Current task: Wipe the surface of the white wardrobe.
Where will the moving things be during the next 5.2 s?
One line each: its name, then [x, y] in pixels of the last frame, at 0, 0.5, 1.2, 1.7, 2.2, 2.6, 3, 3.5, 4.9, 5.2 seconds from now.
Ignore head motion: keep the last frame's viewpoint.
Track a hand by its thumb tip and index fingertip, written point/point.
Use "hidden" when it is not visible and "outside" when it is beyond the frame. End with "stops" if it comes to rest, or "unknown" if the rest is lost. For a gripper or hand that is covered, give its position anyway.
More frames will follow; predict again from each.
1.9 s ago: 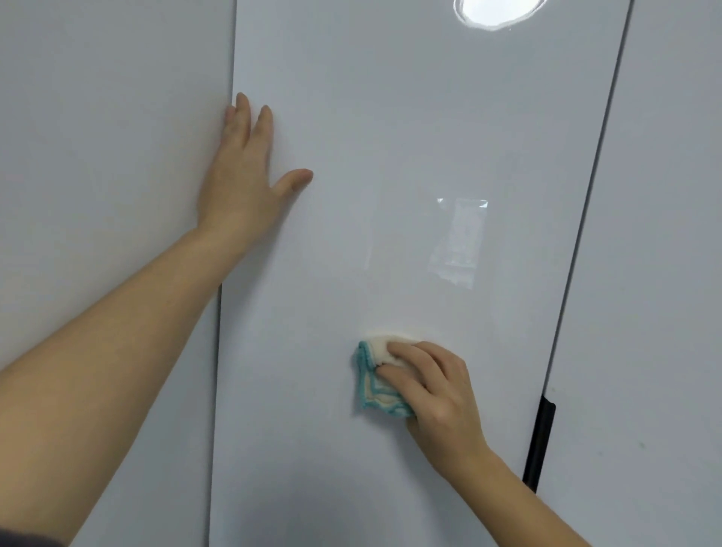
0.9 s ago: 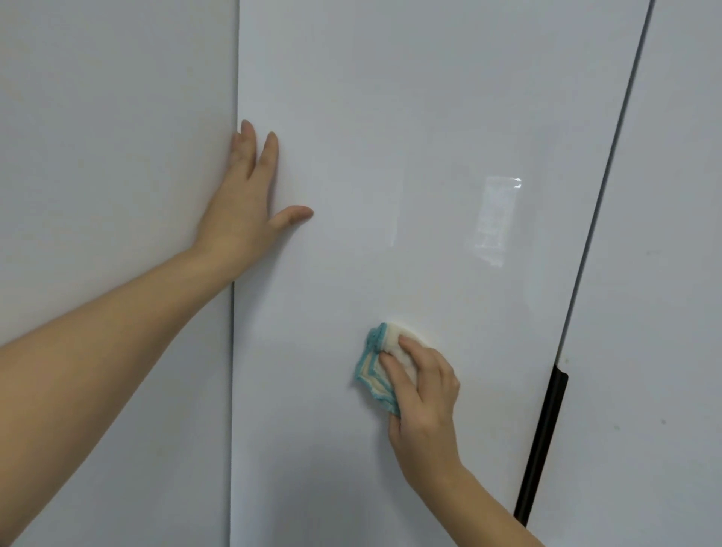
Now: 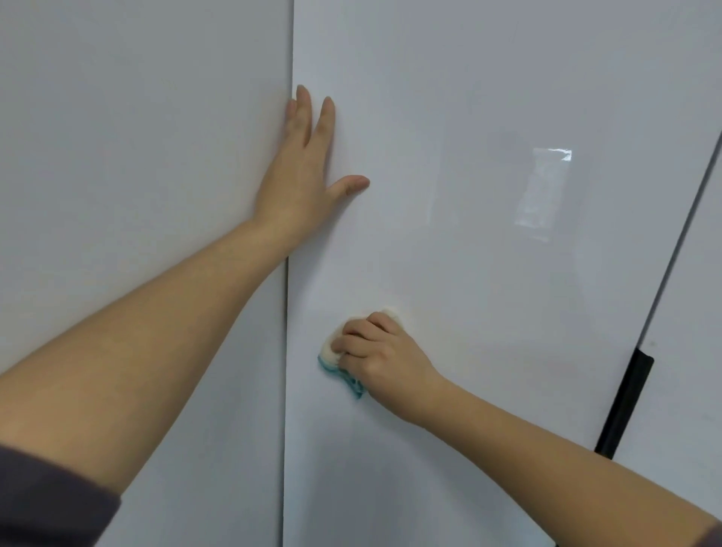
cream cloth with teal trim: [344, 352] [510, 395] [497, 415] [334, 342] [301, 347] [306, 402] [306, 419] [335, 422] [505, 474] [423, 460]
left hand: [364, 172]/[319, 95] [363, 174]/[319, 97] [363, 174]/[319, 97] [365, 171]/[320, 96] [364, 173]/[319, 96] [365, 172]/[320, 99] [358, 293]/[326, 214] [341, 314]/[333, 242] [329, 341]/[339, 272] [328, 341]/[339, 272]
right hand: [357, 354]/[351, 365] [520, 393]/[511, 412] [485, 436]/[506, 449] [330, 336]/[335, 352] [308, 340]/[306, 353] [307, 410]/[314, 432] [313, 411]/[316, 431] [333, 424]/[344, 443] [496, 491]/[508, 501] [406, 467]/[417, 480]

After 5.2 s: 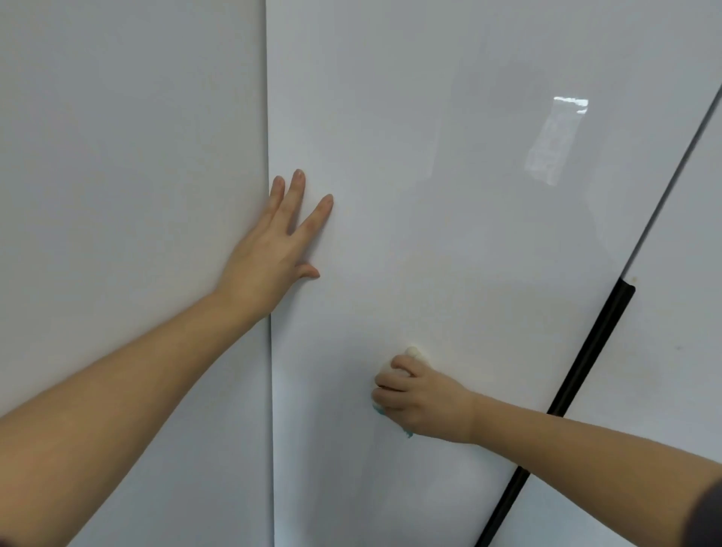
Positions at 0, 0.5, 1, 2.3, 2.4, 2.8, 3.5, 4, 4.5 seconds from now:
cream cloth with teal trim: [402, 386] [292, 356] [283, 362] [476, 464] [445, 429] [483, 356] [452, 377] [359, 334] [562, 227]
left hand: [312, 272]/[323, 199] [313, 272]/[324, 198] [313, 275]/[324, 200] [321, 279]/[325, 207] [332, 288]/[335, 231] [388, 374]/[397, 368] [412, 365]/[416, 366] [359, 312]/[356, 294] [569, 226]/[590, 195]
right hand: [385, 391]/[395, 403] [293, 366]/[300, 379] [310, 369]/[305, 381] [496, 450]/[467, 458] [482, 421]/[440, 415] [471, 356]/[478, 335] [492, 401]/[499, 383] [574, 386]/[588, 350] [631, 331]/[613, 321]

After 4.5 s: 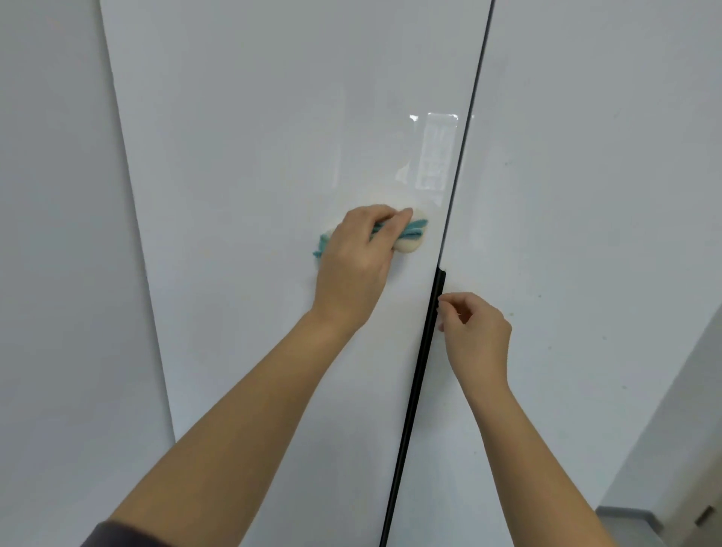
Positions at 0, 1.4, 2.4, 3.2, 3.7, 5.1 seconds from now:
cream cloth with teal trim: [384, 233] [379, 329] [374, 364] [248, 351] [178, 338] [298, 410]
left hand: [387, 232]/[399, 209] [397, 342]/[407, 344] [380, 378]/[400, 373] [230, 362]/[252, 342] [164, 361]/[155, 337] [298, 414]/[311, 401]
right hand: [449, 303]/[437, 298] [429, 345]/[425, 343] [423, 387]/[420, 381] [429, 388]/[433, 357] [428, 383]/[433, 355] [422, 385]/[431, 358]

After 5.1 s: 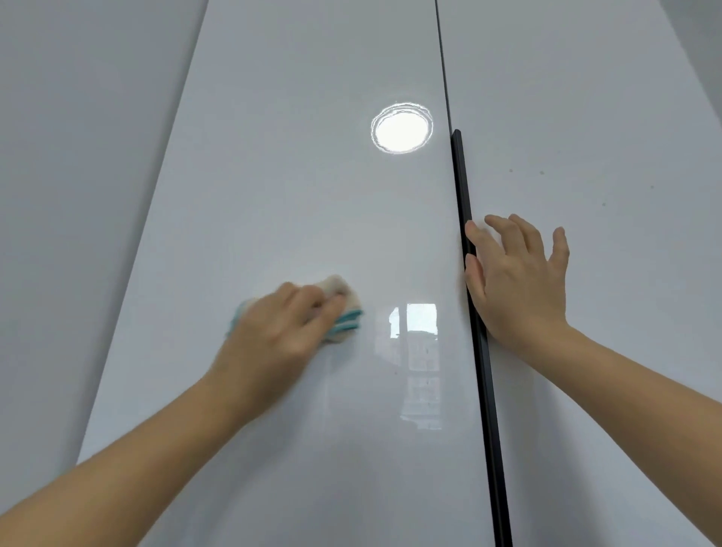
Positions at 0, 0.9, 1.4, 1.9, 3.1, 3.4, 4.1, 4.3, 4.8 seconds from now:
cream cloth with teal trim: [312, 309] [354, 262] [419, 271] [422, 306] [149, 316] [203, 318] [435, 418] [368, 430] [162, 391]
left hand: [312, 312]/[331, 294] [359, 280]/[373, 247] [423, 284]/[452, 259] [429, 313]/[459, 294] [129, 352]/[133, 307] [193, 347]/[191, 310] [435, 418]/[457, 401] [365, 427]/[389, 410] [135, 428]/[161, 373]
right hand: [476, 255]/[476, 229] [492, 258]/[471, 230] [495, 245]/[467, 227] [473, 247]/[468, 226] [464, 254]/[477, 232] [474, 250]/[474, 228] [466, 254]/[475, 225] stops

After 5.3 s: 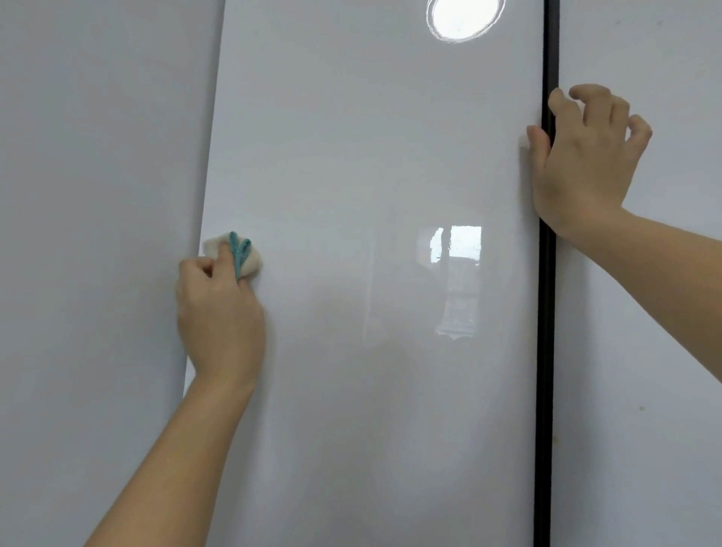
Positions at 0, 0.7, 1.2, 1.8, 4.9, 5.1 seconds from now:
cream cloth with teal trim: [231, 257] [493, 338] [410, 354] [214, 322] hidden hidden
left hand: [230, 276]/[220, 244] [488, 341]/[512, 320] [420, 351]/[434, 338] [205, 346]/[205, 305] unknown
right hand: [545, 127]/[561, 94] [558, 126]/[562, 92] [562, 127]/[564, 91] [557, 128]/[567, 115] unknown

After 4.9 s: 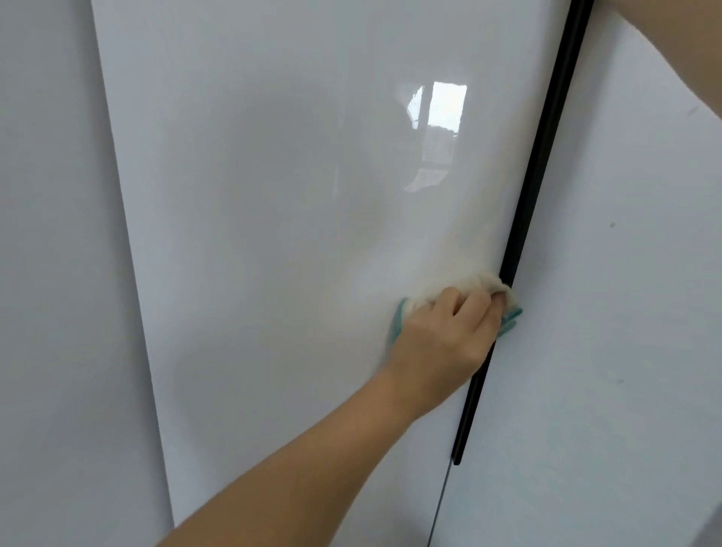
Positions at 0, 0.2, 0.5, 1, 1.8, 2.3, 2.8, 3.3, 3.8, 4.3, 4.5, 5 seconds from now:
cream cloth with teal trim: hidden hidden hidden hidden hidden hidden hidden [367, 315] [391, 280] [418, 268] [438, 241] [442, 200]

